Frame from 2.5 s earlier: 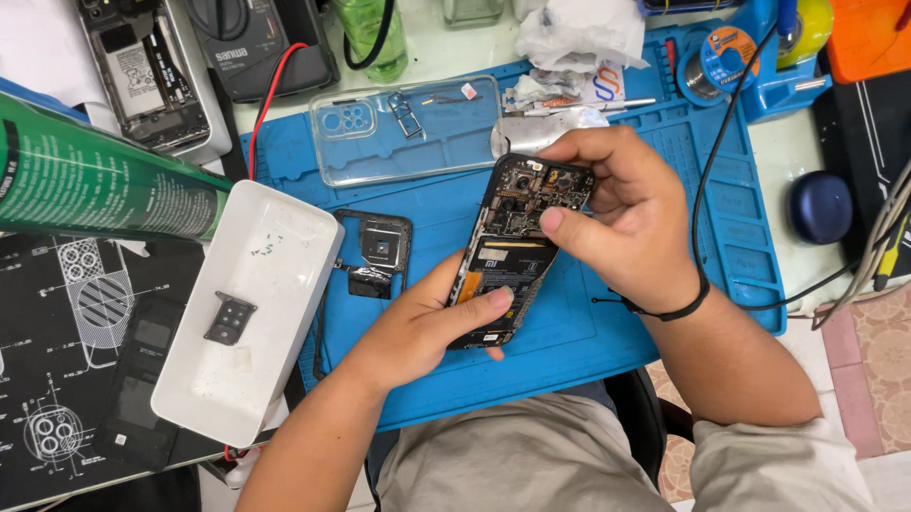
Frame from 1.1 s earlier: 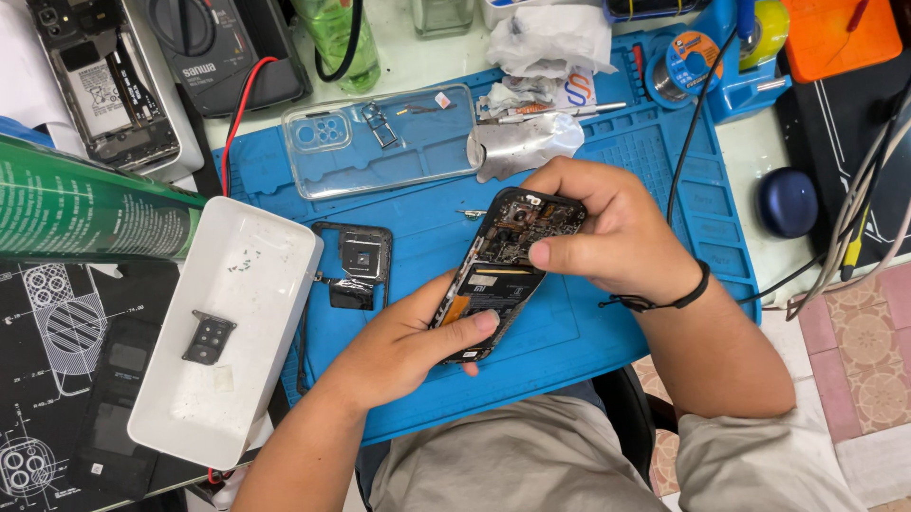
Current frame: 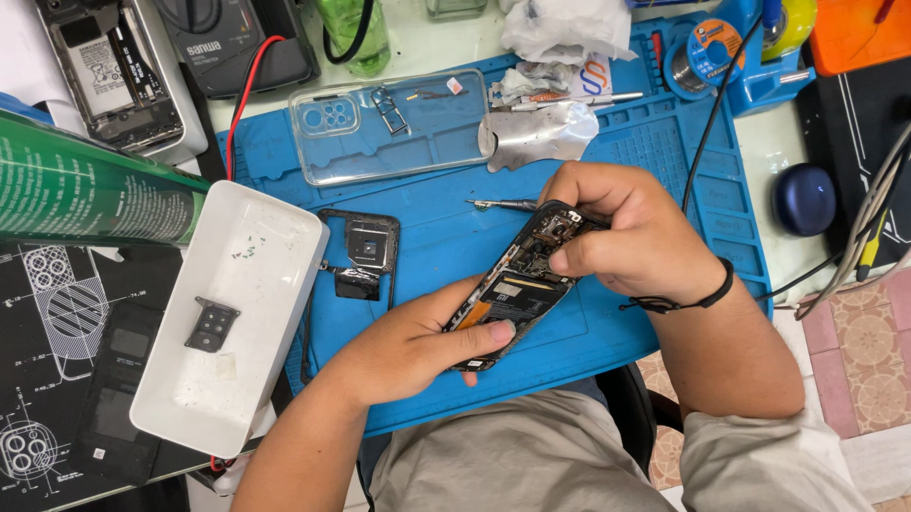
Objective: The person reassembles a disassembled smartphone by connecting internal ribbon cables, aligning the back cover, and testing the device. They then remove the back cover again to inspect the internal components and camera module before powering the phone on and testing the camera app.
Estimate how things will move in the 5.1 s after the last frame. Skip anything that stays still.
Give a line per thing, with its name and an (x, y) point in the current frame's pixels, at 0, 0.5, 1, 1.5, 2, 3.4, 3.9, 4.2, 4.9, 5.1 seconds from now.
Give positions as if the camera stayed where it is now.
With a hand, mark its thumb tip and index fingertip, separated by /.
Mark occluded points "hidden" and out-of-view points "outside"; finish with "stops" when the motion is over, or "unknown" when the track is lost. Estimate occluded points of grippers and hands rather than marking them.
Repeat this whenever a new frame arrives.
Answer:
right hand: (558, 260)/(559, 236) (578, 245)/(545, 219) (590, 230)/(541, 211) (592, 231)/(542, 212) (599, 239)/(543, 215) (599, 243)/(542, 212) (601, 243)/(548, 217) (600, 241)/(546, 213) (569, 258)/(549, 223) (554, 259)/(544, 223)

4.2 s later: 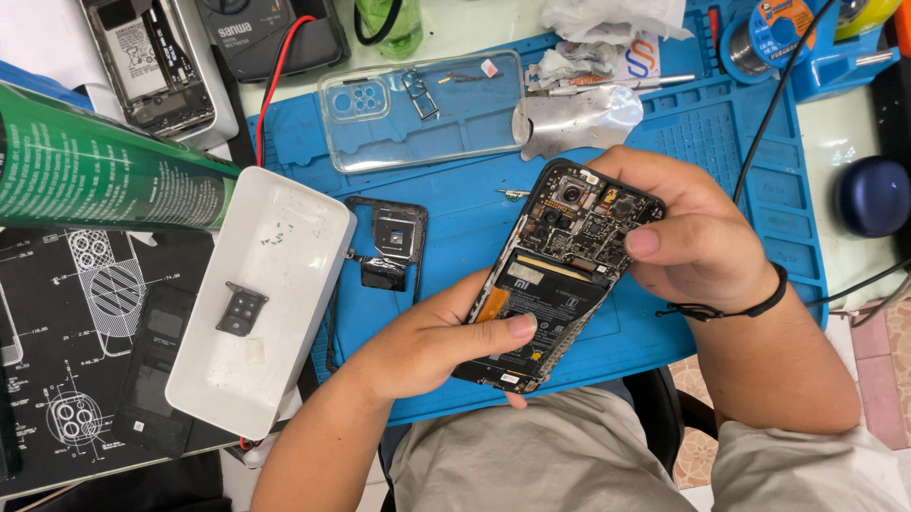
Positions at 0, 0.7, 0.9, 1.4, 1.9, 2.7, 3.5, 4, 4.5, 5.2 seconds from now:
opened black smartphone: (557, 274) (560, 276) (559, 276) (555, 278) (554, 277) (556, 276) (593, 241) (626, 228) (632, 227) (615, 238)
left hand: (529, 319)/(557, 298) (528, 322)/(554, 299) (530, 322)/(556, 299) (530, 322)/(556, 299) (528, 321)/(553, 301) (530, 320)/(554, 300) (521, 323)/(556, 277) (526, 320)/(562, 288) (529, 314)/(569, 282) (523, 328)/(568, 273)
right hand: (638, 238)/(579, 203) (602, 253)/(582, 213) (585, 252)/(577, 213) (584, 243)/(573, 209) (611, 229)/(577, 207) (616, 227)/(578, 204) (663, 164)/(641, 174) (664, 193)/(654, 185) (670, 184)/(657, 173) (695, 144)/(668, 148)

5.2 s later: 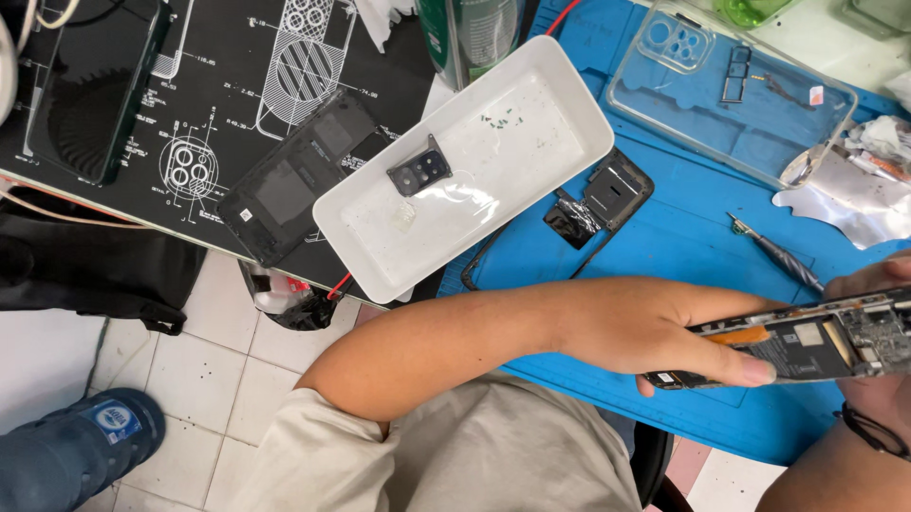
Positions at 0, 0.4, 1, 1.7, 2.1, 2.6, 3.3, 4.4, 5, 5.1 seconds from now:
opened black smartphone: (814, 343) (786, 375) (734, 364) (729, 364) (764, 359) (787, 311) (786, 296) (773, 303) (766, 307) (771, 310)
small black camera lens cover: (420, 169) (420, 169) (423, 184) (434, 198) (602, 184) (781, 406) outside outside outside outside
left hand: (768, 379)/(797, 351) (742, 405)/(772, 370) (738, 375)/(748, 350) (744, 378)/(742, 354) (742, 388)/(745, 353) (763, 342)/(764, 332) (789, 326)/(785, 308) (765, 334)/(766, 324) (756, 339)/(752, 329) (758, 342)/(757, 333)
right hand: outside/(884, 295) outside (440, 189)/(421, 170) (443, 218)/(421, 186) (611, 228)/(595, 166) (802, 458)/(872, 380) outside outside outside outside

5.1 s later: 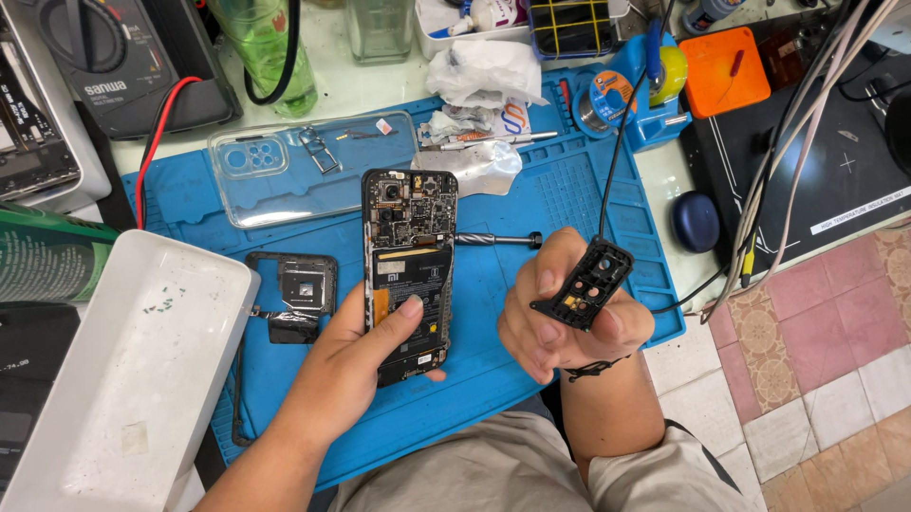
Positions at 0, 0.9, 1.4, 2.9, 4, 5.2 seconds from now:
opened black smartphone: (410, 274) (423, 274) (419, 276) (422, 281) (430, 285) (433, 287)
small black camera lens cover: (588, 286) (578, 273) (587, 278) (562, 267) (545, 262) (544, 262)
left hand: (412, 303)/(428, 290) (417, 315)/(437, 295) (417, 317)/(434, 298) (422, 326)/(438, 304) (425, 334)/(446, 313) (425, 334)/(445, 313)
right hand: (622, 323)/(557, 288) (613, 308)/(546, 278) (630, 310)/(560, 289) (608, 287)/(536, 280) (591, 279)/(525, 282) (587, 282)/(523, 283)

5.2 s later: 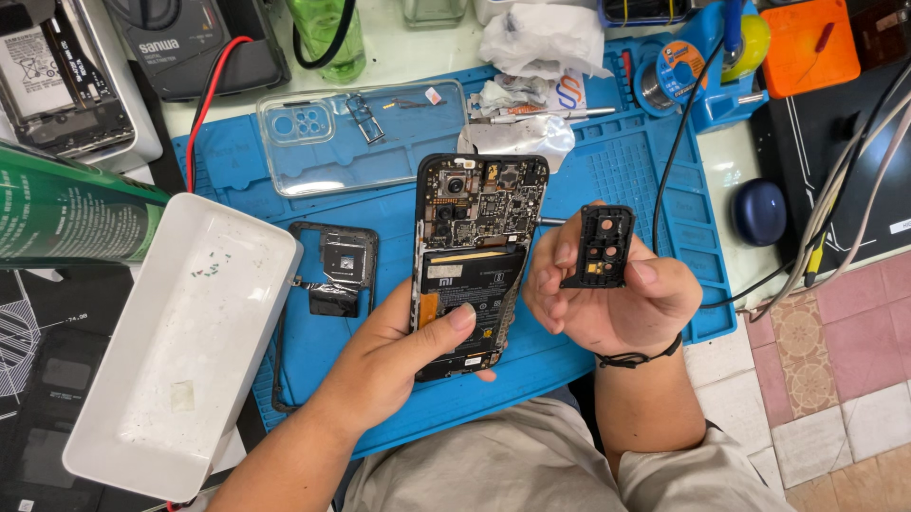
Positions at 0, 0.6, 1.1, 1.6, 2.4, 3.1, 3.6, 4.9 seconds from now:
small black camera lens cover: (602, 247) (604, 248) (604, 251) (598, 253) (599, 252) (598, 251) (598, 252) (605, 271)
left hand: (463, 313)/(483, 292) (463, 314)/(486, 297) (464, 313)/(485, 298) (465, 317)/(487, 301) (465, 317)/(487, 298) (465, 317)/(488, 300) (466, 319)/(488, 300) (466, 330)/(496, 305)
right hand: (650, 274)/(575, 268) (650, 275)/(575, 269) (652, 278)/(577, 272) (646, 279)/(575, 275) (647, 277)/(575, 274) (648, 277)/(574, 274) (647, 280)/(574, 274) (659, 296)/(587, 287)

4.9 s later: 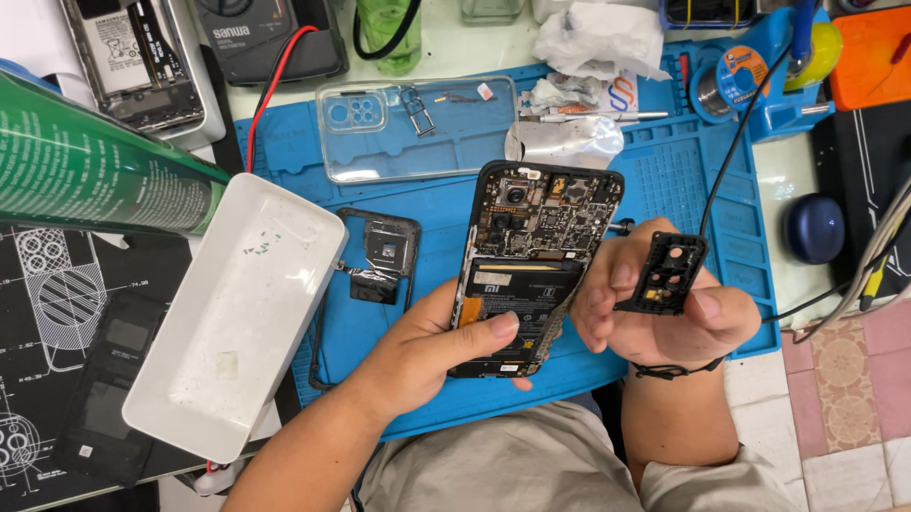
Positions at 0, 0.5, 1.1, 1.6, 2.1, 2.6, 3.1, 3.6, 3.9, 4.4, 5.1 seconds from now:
opened black smartphone: (532, 269) (530, 269) (530, 271) (528, 272) (473, 217) (493, 248) (484, 240) (477, 238) (482, 238) (485, 237) (487, 290)
small black camera lens cover: (666, 274) (665, 272) (666, 272) (664, 273) (634, 236) (630, 220) (655, 231) stops
left hand: (508, 322)/(538, 300) (509, 320)/(536, 303) (507, 323)/(535, 303) (510, 323)/(539, 300) (484, 311)/(450, 211) (474, 294)/(407, 225) (505, 328)/(478, 242) (503, 321)/(459, 237) (508, 321)/(461, 238) (508, 321)/(460, 240) (472, 378)/(520, 323)
right hand: (718, 305)/(639, 289) (714, 301)/(633, 288) (711, 302)/(632, 288) (709, 306)/(632, 288) (630, 271)/(653, 242) (647, 234)/(671, 219) (507, 320)/(518, 258) (498, 313)/(511, 269) (501, 306)/(513, 269) (503, 308)/(518, 270) (524, 354)/(533, 321)

